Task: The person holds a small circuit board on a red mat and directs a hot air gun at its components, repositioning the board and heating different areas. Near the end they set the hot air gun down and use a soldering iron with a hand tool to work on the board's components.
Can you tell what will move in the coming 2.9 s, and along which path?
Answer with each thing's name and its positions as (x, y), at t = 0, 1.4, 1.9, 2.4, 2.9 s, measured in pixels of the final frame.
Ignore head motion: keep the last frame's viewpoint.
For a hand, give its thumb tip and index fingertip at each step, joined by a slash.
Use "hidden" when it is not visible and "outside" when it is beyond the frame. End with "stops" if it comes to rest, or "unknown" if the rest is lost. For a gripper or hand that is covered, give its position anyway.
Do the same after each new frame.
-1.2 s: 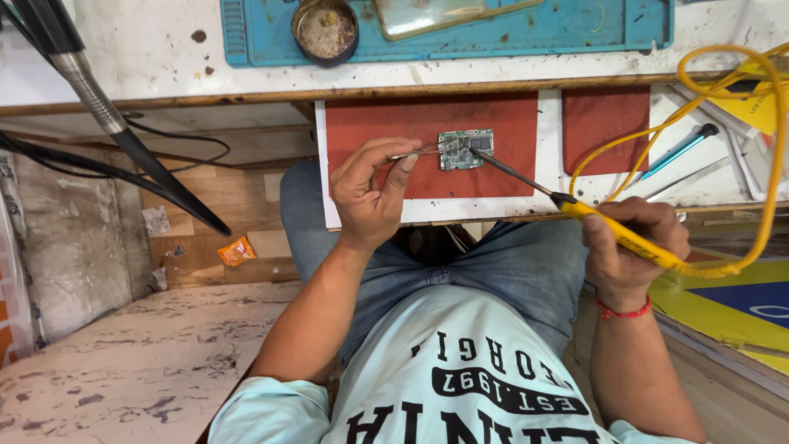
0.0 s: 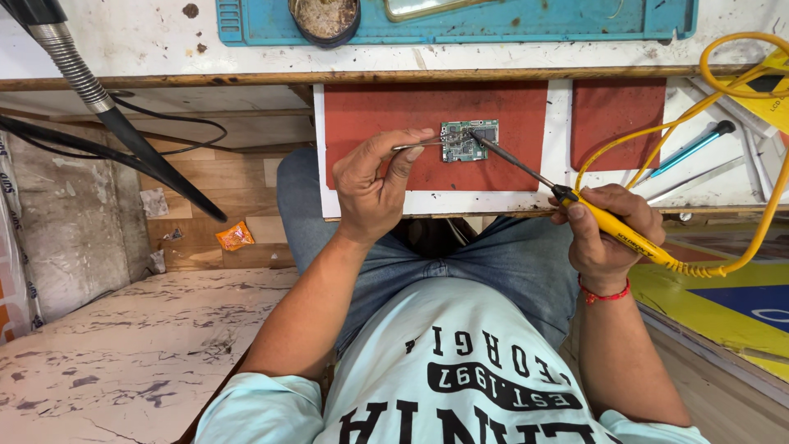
right hand: (573, 199)/(584, 197) (585, 212)/(579, 191) (587, 213)/(583, 193) (596, 217)/(590, 195) (598, 217)/(592, 196)

